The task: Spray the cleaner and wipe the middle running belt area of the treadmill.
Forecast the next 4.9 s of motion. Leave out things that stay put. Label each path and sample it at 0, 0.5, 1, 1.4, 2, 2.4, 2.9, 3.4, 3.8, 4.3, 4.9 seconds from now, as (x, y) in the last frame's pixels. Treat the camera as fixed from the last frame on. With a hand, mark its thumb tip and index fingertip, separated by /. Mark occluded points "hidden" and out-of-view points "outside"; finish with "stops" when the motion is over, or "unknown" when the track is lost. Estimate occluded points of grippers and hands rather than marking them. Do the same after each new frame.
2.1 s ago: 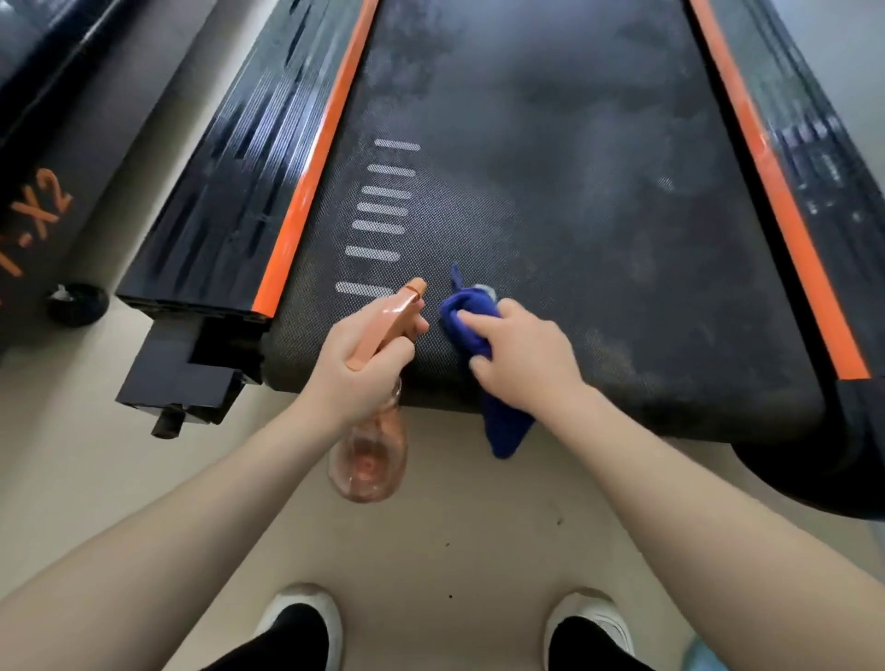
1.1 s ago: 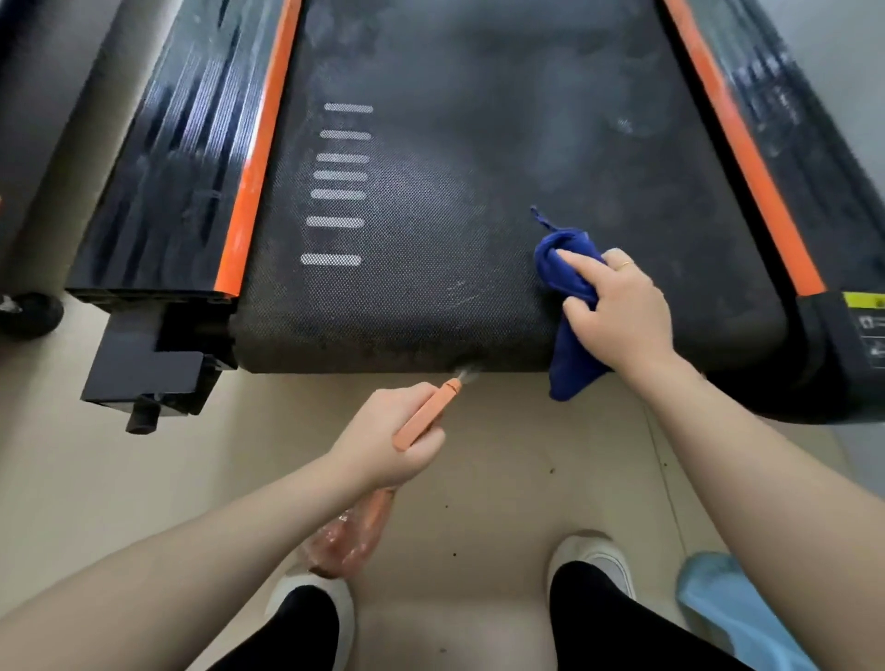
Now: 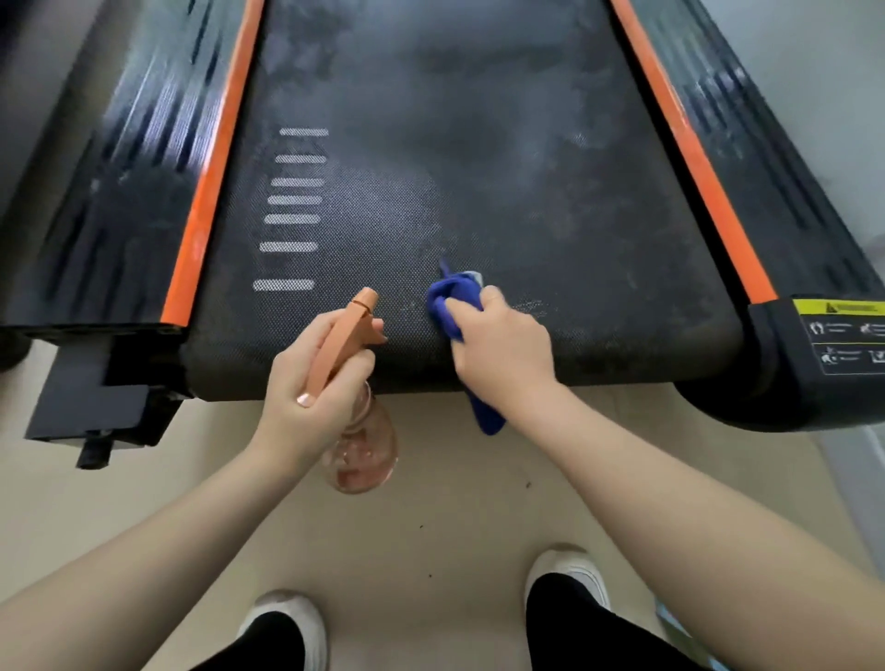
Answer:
translucent orange spray bottle: (357, 401) (332, 401) (360, 395) (363, 383) (494, 303) (609, 250) (575, 256) (575, 135) (572, 125) (549, 141) (539, 148)
dark blue towel: (466, 343) (416, 356) (471, 354) (475, 338) (585, 266) (716, 235) (695, 207) (628, 151) (626, 142) (607, 147) (550, 176)
left hand: (373, 351)/(388, 317) (353, 341)/(363, 299) (395, 331)/(410, 307) (395, 315)/(407, 277) (540, 196)/(562, 160) (653, 158)/(662, 143) (618, 167)/(594, 172) (616, 46)/(625, 6) (616, 51)/outside (572, 65)/(585, 28) (550, 70)/(556, 36)
right hand: (458, 331)/(461, 309) (413, 371)/(415, 340) (466, 372)/(462, 338) (460, 321)/(457, 296) (599, 237)/(582, 203) (721, 188)/(744, 180) (706, 148)/(721, 144) (648, 128)/(635, 122) (653, 123)/(644, 124) (615, 120)/(607, 107) (553, 190)/(539, 181)

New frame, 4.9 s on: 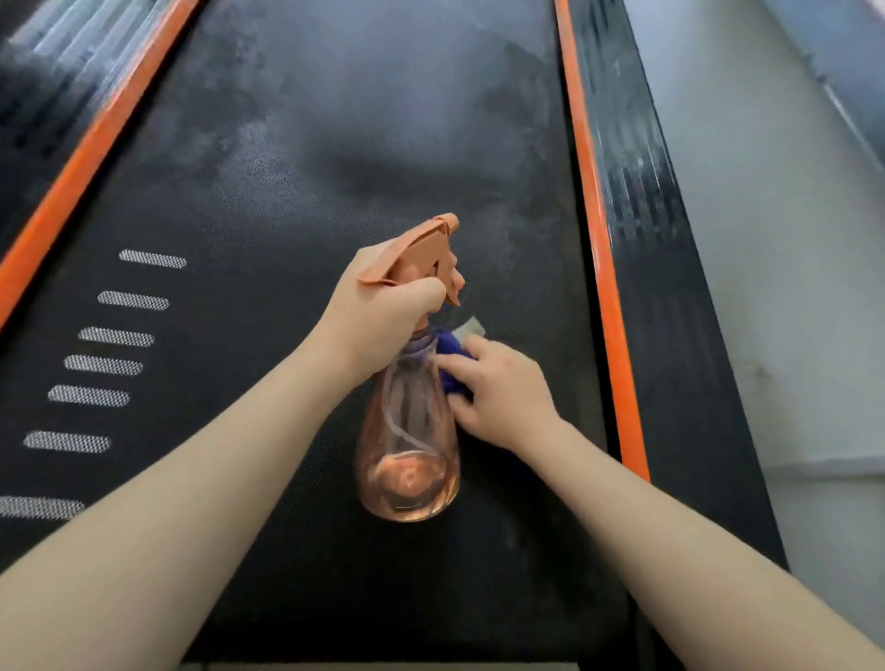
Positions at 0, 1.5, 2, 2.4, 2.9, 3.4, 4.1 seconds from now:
translucent orange spray bottle: (411, 380) (435, 386) (392, 453) (381, 489) (359, 554) (364, 573) (420, 592)
dark blue towel: (454, 362) (568, 394) (525, 432) (429, 463) (493, 426) (544, 429) (555, 509)
left hand: (433, 294)/(457, 237) (487, 311)/(516, 251) (415, 363)/(444, 322) (408, 393)/(446, 348) (386, 452)/(422, 397) (403, 465)/(443, 420) (471, 494)/(517, 438)
right hand: (451, 386)/(441, 363) (588, 409)/(583, 366) (531, 437)/(513, 396) (443, 513)/(431, 471) (497, 431)/(490, 402) (546, 412)/(533, 384) (565, 564)/(564, 526)

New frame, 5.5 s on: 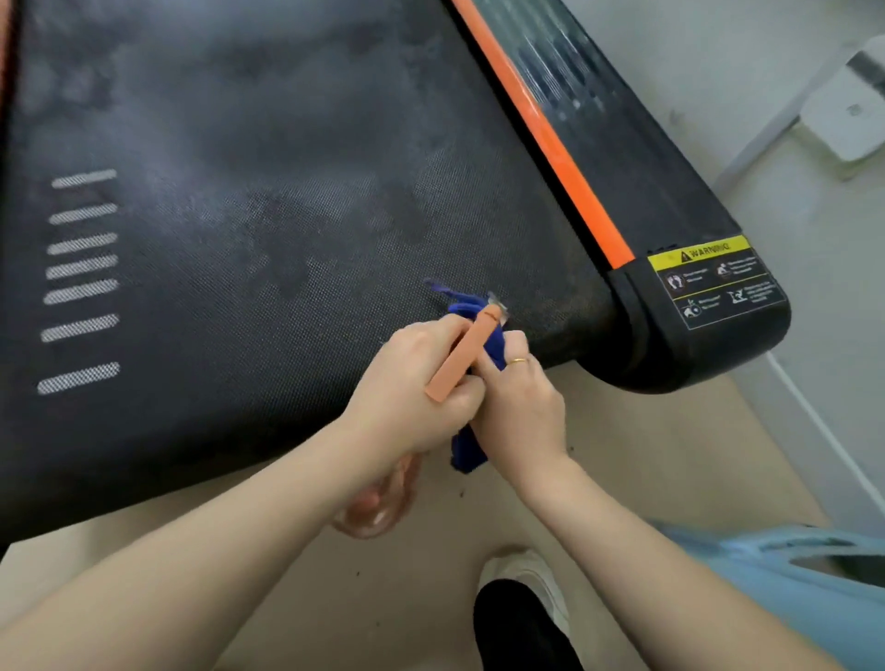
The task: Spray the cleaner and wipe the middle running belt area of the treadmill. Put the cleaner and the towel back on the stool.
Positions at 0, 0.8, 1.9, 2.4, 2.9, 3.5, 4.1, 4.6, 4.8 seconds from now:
translucent orange spray bottle: (404, 445) (381, 438) (385, 442) (350, 393) (340, 395) (248, 294) hidden hidden hidden
dark blue towel: (474, 367) (527, 353) (477, 386) (430, 351) (438, 353) (433, 290) (440, 544) hidden hidden
left hand: (462, 376)/(467, 361) (434, 374)/(447, 346) (436, 392)/(463, 360) (368, 323)/(391, 277) (362, 319)/(391, 273) (286, 251)/(340, 160) unknown
right hand: (480, 388)/(474, 327) (522, 363)/(526, 309) (481, 392)/(481, 329) (443, 346)/(423, 324) (447, 342)/(420, 328) (454, 262)/(425, 249) (464, 461)/(467, 450) unknown

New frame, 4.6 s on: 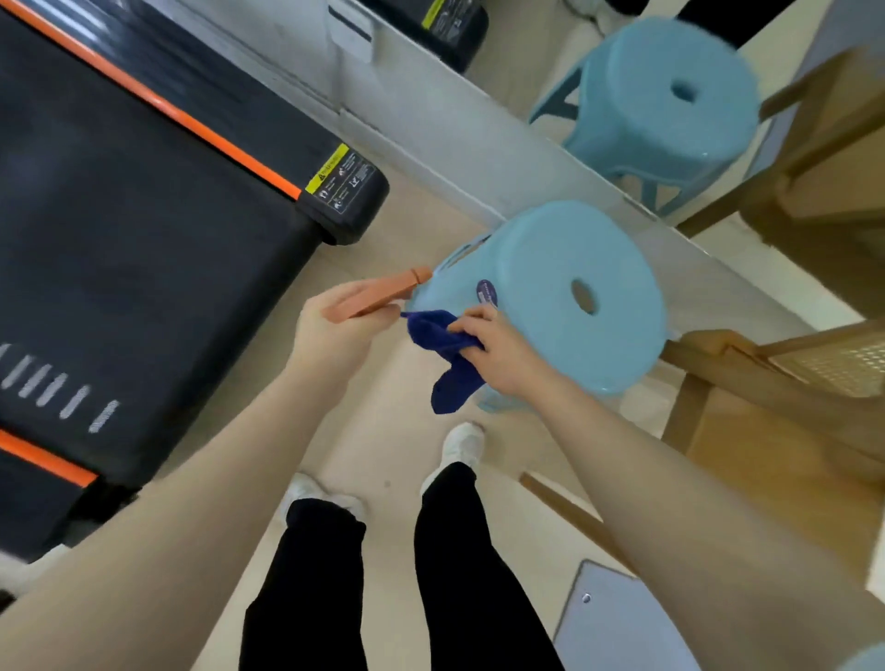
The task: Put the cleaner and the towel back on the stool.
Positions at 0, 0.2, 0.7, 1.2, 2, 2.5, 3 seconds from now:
translucent orange spray bottle: (362, 315) (501, 288) (601, 242) (605, 253) (593, 251) stops
dark blue towel: (449, 357) (564, 360) (639, 336) (638, 322) (657, 343) (719, 274) (634, 331)
left hand: (387, 316)/(407, 288) (529, 282)/(546, 256) (630, 230)/(648, 205) (647, 251)/(634, 239) (637, 322)/(617, 325) (702, 273)/(686, 265) (615, 334)/(600, 329)
right hand: (466, 346)/(443, 339) (585, 353)/(561, 341) (658, 329)/(649, 326) (652, 315)/(635, 310) (676, 341)/(666, 334) (760, 301)/(747, 292) (660, 369)/(647, 359)

